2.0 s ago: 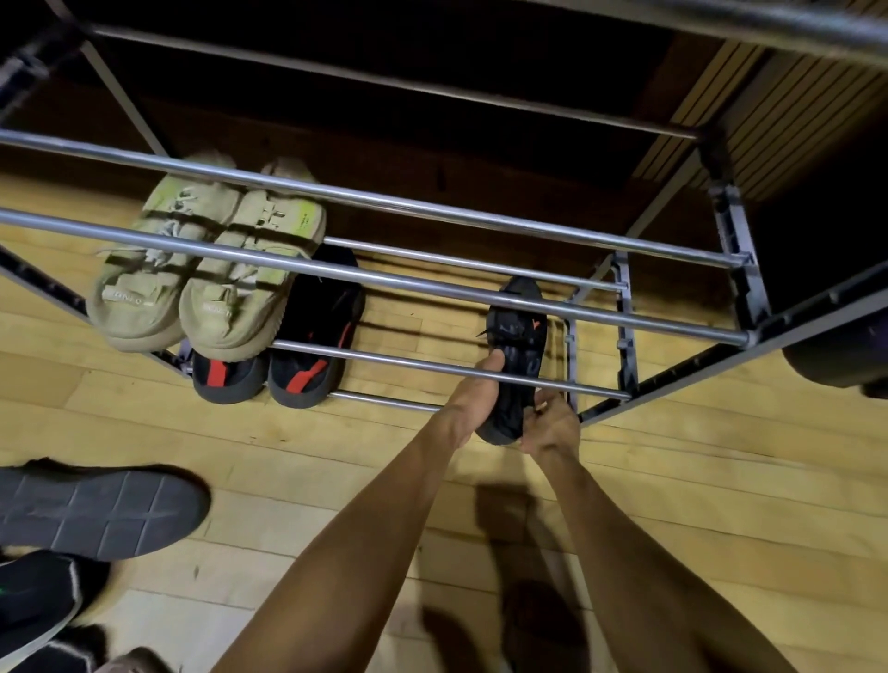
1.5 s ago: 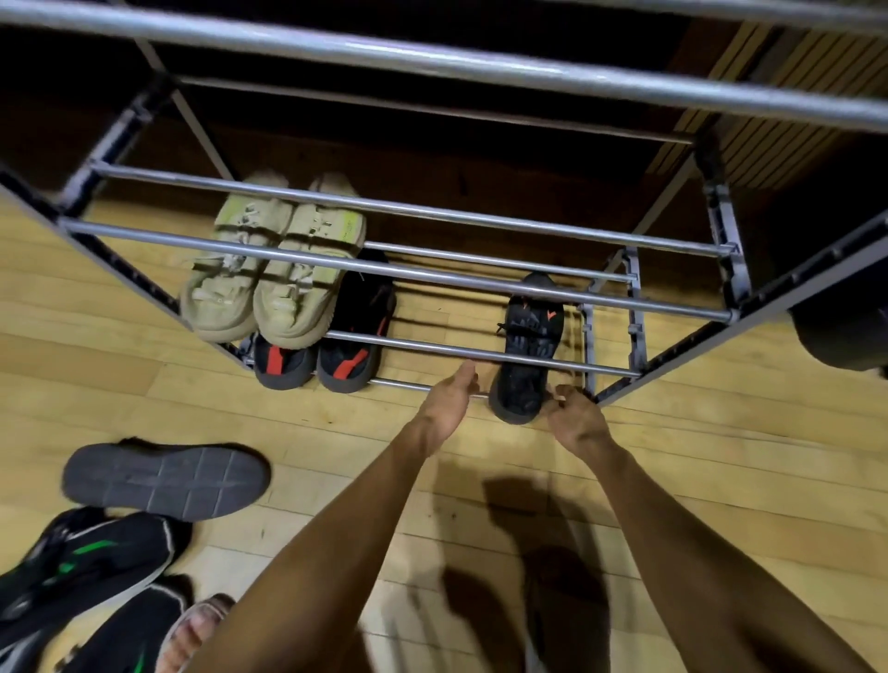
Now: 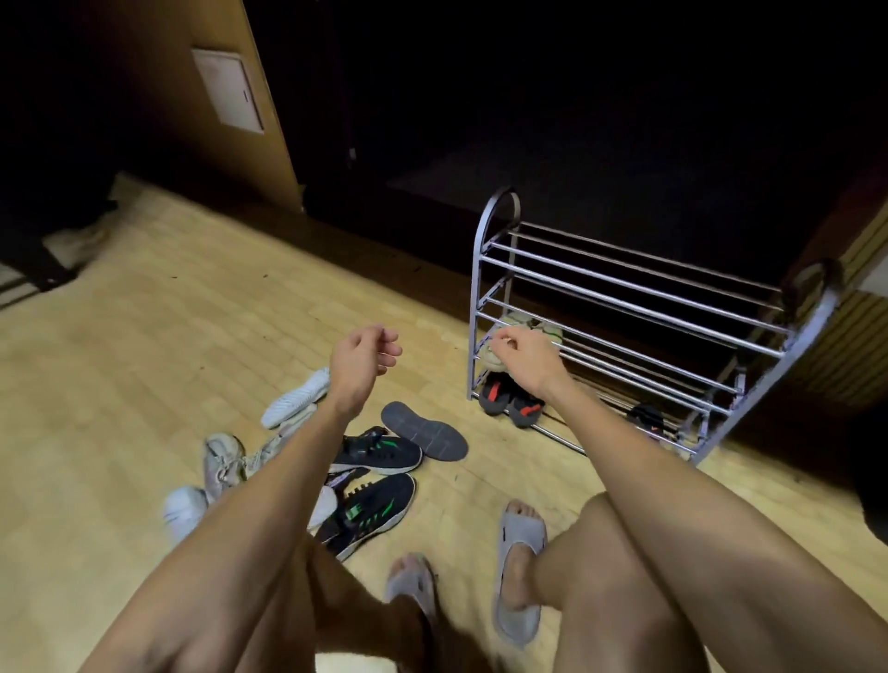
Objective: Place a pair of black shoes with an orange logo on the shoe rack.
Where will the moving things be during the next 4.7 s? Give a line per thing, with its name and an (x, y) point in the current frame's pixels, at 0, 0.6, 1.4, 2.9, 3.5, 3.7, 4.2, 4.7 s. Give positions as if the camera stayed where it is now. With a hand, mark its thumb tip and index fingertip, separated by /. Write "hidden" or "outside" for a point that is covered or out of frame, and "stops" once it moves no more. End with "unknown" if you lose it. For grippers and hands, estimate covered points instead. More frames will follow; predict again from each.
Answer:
black shoe with orange logo: (425, 432) (425, 432) (425, 432) (422, 414) (433, 409) (443, 407) (483, 407) (518, 420)
left hand: (375, 330)/(397, 340) (335, 373)/(354, 382) (366, 421)/(373, 428) (372, 406)/(384, 420) (397, 416)/(394, 419) (410, 419)/(417, 415) (462, 423)/(465, 424) (498, 412)/(511, 424)
right hand: (496, 338)/(491, 350) (440, 370)/(443, 377) (431, 408)/(445, 402) (466, 418)/(456, 407) (459, 410)/(462, 418) (452, 400)/(465, 410) (480, 419)/(492, 408) (530, 432)/(525, 416)

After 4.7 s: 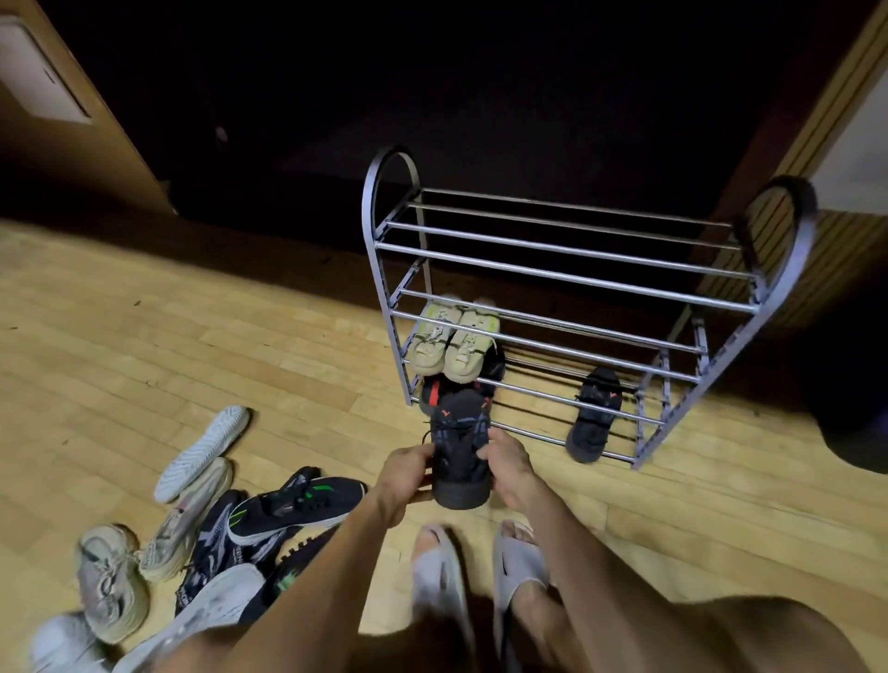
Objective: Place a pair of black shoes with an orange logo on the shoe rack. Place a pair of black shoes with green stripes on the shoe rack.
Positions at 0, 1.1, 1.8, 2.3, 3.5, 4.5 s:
black shoe with orange logo: (461, 447) (527, 425) (545, 398) (542, 397) stops
left hand: (433, 447)/(452, 457) (508, 441)/(523, 430) (526, 412)/(537, 407) (526, 408)/(538, 407) (375, 367)/(378, 382) (171, 459)/(197, 479)
right hand: (479, 457)/(470, 434) (549, 434)/(540, 431) (561, 410)/(560, 402) (563, 410)/(559, 407) (504, 345)/(497, 382) (320, 400)/(310, 442)

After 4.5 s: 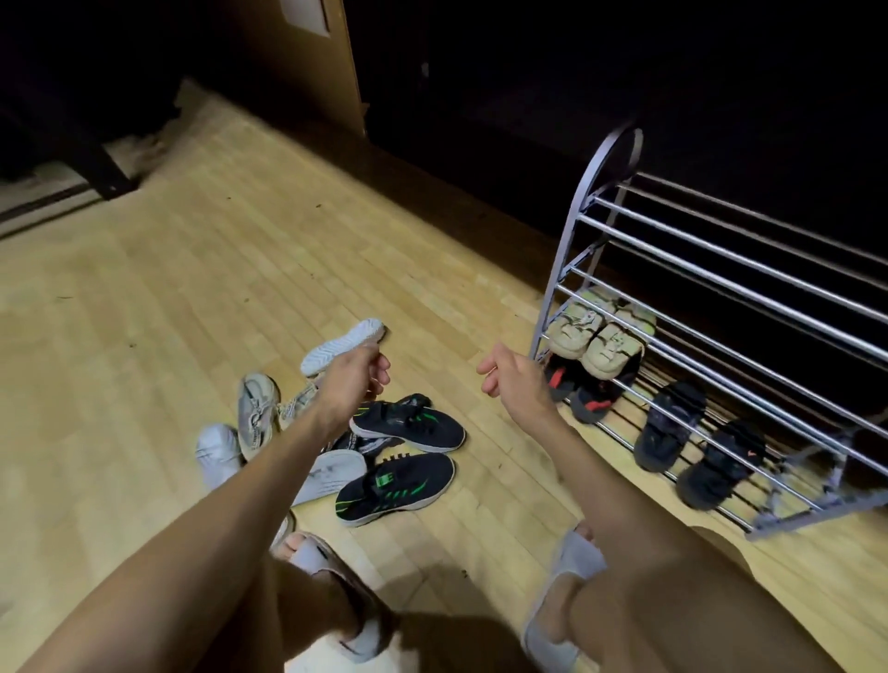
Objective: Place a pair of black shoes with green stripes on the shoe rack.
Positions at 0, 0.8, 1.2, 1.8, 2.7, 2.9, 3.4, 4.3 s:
black sneaker with green stripes: (408, 423) (408, 423) (408, 423) (409, 425) (420, 413) (417, 395) (498, 354) (625, 349)
left hand: (373, 346)/(388, 370) (336, 376)/(343, 388) (347, 389)/(353, 400) (360, 407)/(352, 405) (392, 408)/(381, 414) (394, 392)/(379, 403) (465, 375)/(463, 386) (624, 393)/(622, 401)
right hand: (500, 344)/(479, 376) (453, 352)/(445, 366) (447, 360)/(439, 371) (436, 387)/(437, 399) (460, 341)/(449, 356) (484, 324)/(474, 342) (521, 331)/(517, 351) (638, 368)/(629, 369)

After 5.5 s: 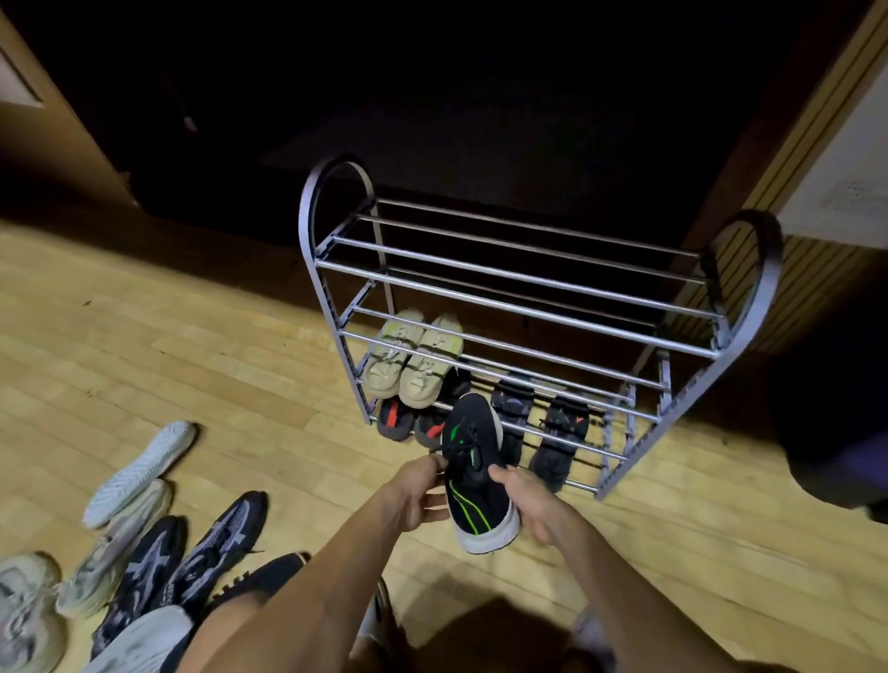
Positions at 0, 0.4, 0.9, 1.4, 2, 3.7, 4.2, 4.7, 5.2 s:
black sneaker with green stripes: (477, 469) (484, 429) (484, 393) (495, 377) (492, 375) (493, 388) stops
left hand: (449, 466)/(465, 469) (431, 418)/(460, 440) (448, 390)/(478, 409) (457, 383)/(480, 393) (464, 378)/(481, 387) (450, 368)/(463, 384) (285, 359)/(317, 371) (22, 468)/(73, 460) outside
right hand: (488, 471)/(478, 477) (499, 429)/(491, 436) (504, 398)/(505, 398) (513, 383)/(513, 392) (505, 385)/(505, 382) (528, 402)/(520, 400) (459, 365)/(437, 398) (351, 388)/(321, 424) (205, 418)/(192, 431)

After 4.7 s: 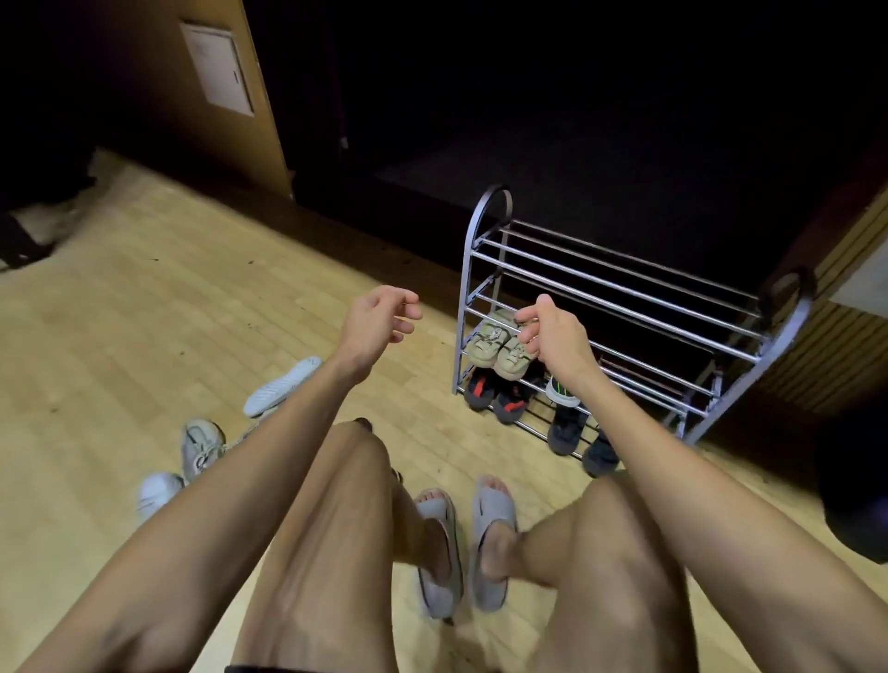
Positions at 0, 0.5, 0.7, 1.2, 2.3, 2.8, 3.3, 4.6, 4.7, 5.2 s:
black sneaker with green stripes: (344, 502) (344, 502) (344, 502) (344, 502) hidden (353, 498) (380, 413) (539, 414) (555, 417) (606, 428)
left hand: (401, 297)/(419, 300) (305, 330)/(325, 328) (279, 360)/(300, 357) (277, 418)/(294, 418) unknown
right hand: (545, 298)/(514, 320) (456, 304)/(437, 315) (420, 325)/(404, 335) (416, 361)/(401, 376) (407, 441)/(402, 458) (415, 428)/(407, 444) (426, 397)/(420, 415) (562, 433)/(561, 428) (576, 438)/(575, 431) (629, 442)/(631, 436)

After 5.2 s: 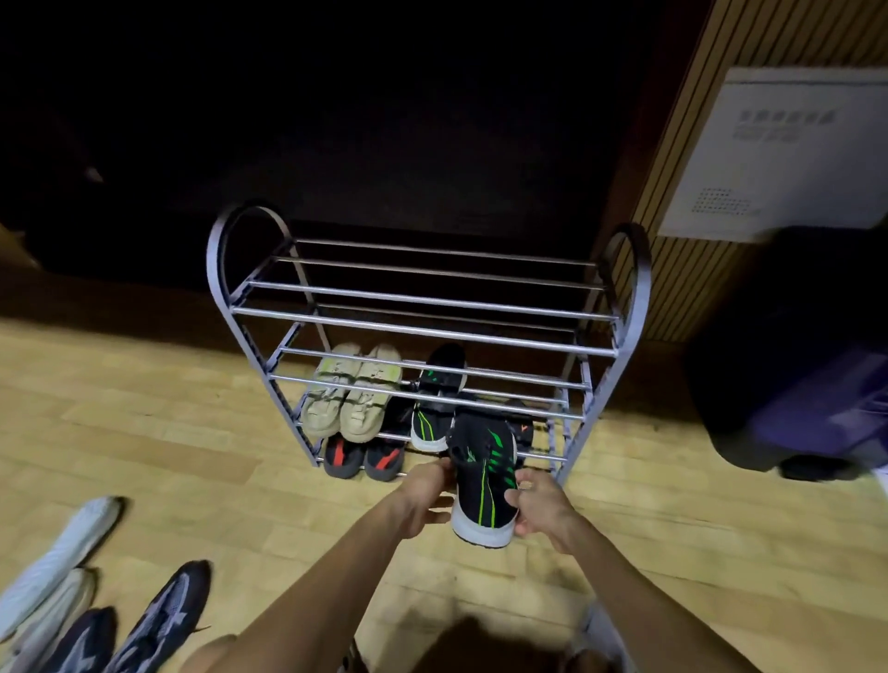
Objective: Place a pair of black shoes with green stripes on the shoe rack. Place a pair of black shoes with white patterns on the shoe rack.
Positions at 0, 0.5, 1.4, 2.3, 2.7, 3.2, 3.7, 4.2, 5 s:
black sneaker with green stripes: (484, 475) (504, 424) (508, 410) (502, 428) (502, 428) (502, 428) (502, 428) (502, 428) hidden
left hand: (451, 466)/(471, 479) (452, 421)/(486, 440) (471, 411)/(490, 423) (378, 391)/(397, 410) (181, 420)/(219, 448) outside outside outside outside
right hand: (511, 494)/(514, 478) (521, 452)/(529, 435) (527, 438)/(530, 437) (512, 415)/(496, 437) (425, 405)/(398, 468) (258, 440)/(238, 518) (32, 491)/(28, 547) (14, 545)/(23, 594) (2, 593)/outside

